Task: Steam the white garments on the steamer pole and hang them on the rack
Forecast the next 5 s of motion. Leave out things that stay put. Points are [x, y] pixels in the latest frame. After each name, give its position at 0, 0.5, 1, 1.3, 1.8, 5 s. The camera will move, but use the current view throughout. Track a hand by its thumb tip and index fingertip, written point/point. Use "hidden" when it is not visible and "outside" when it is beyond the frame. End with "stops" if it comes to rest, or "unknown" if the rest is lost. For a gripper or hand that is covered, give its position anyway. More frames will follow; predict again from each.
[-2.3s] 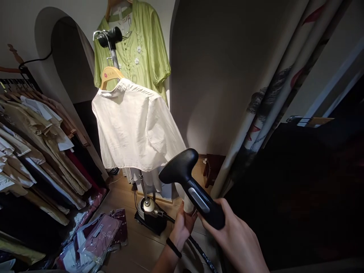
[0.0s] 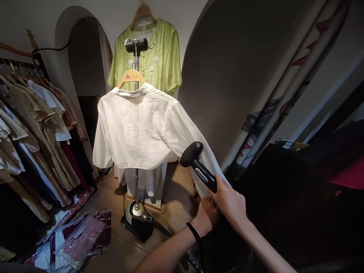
black handheld steamer head: [198, 165] [194, 151] [200, 160] [196, 150] [206, 167] [159, 38]
white long-sleeved cropped blouse: [139, 127] [138, 129] [138, 129] [140, 129] [138, 129] [165, 127]
left hand: [221, 207]/[220, 206] [217, 204]/[218, 203] [222, 209]/[222, 210] [217, 203]/[217, 205] [216, 204]/[218, 205] [157, 73]/[149, 81]
right hand: [211, 186]/[213, 182] [204, 172]/[209, 167] [210, 182]/[214, 174] [206, 171]/[211, 164] [220, 190]/[222, 181] [162, 88]/[156, 87]

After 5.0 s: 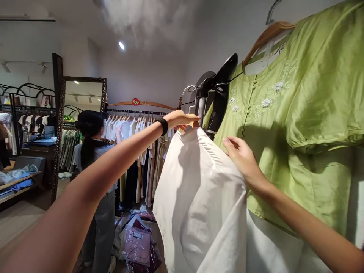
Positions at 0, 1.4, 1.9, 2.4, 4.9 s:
white long-sleeved cropped blouse: [199, 201] [204, 183] [166, 158] [169, 167] [196, 188]
wooden hanger with red logo: [189, 123] [181, 110] [182, 105] [182, 101] [192, 113]
left hand: [202, 117]/[192, 127] [151, 113]/[156, 121] [149, 109]/[153, 115] [144, 97]/[142, 104] unknown
right hand: [222, 137]/[224, 136] [186, 111]/[185, 119] unknown

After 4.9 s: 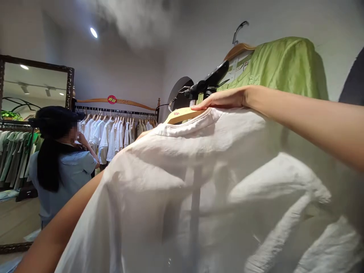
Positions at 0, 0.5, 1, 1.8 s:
white long-sleeved cropped blouse: [193, 193] [178, 235] [80, 224] [88, 191]
wooden hanger with red logo: [185, 114] [189, 155] [176, 132] [160, 103]
right hand: [196, 107]/[196, 112] [199, 156]/[204, 157] unknown

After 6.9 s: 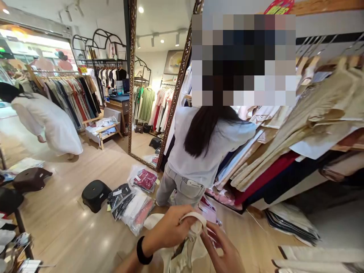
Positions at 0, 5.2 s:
white long-sleeved cropped blouse: [162, 250] [112, 124]
white sleeveless top: [192, 246] [124, 136]
left hand: [197, 218]/[200, 226] [136, 88]/[136, 95]
right hand: [201, 232]/[202, 221] [127, 100]/[130, 103]

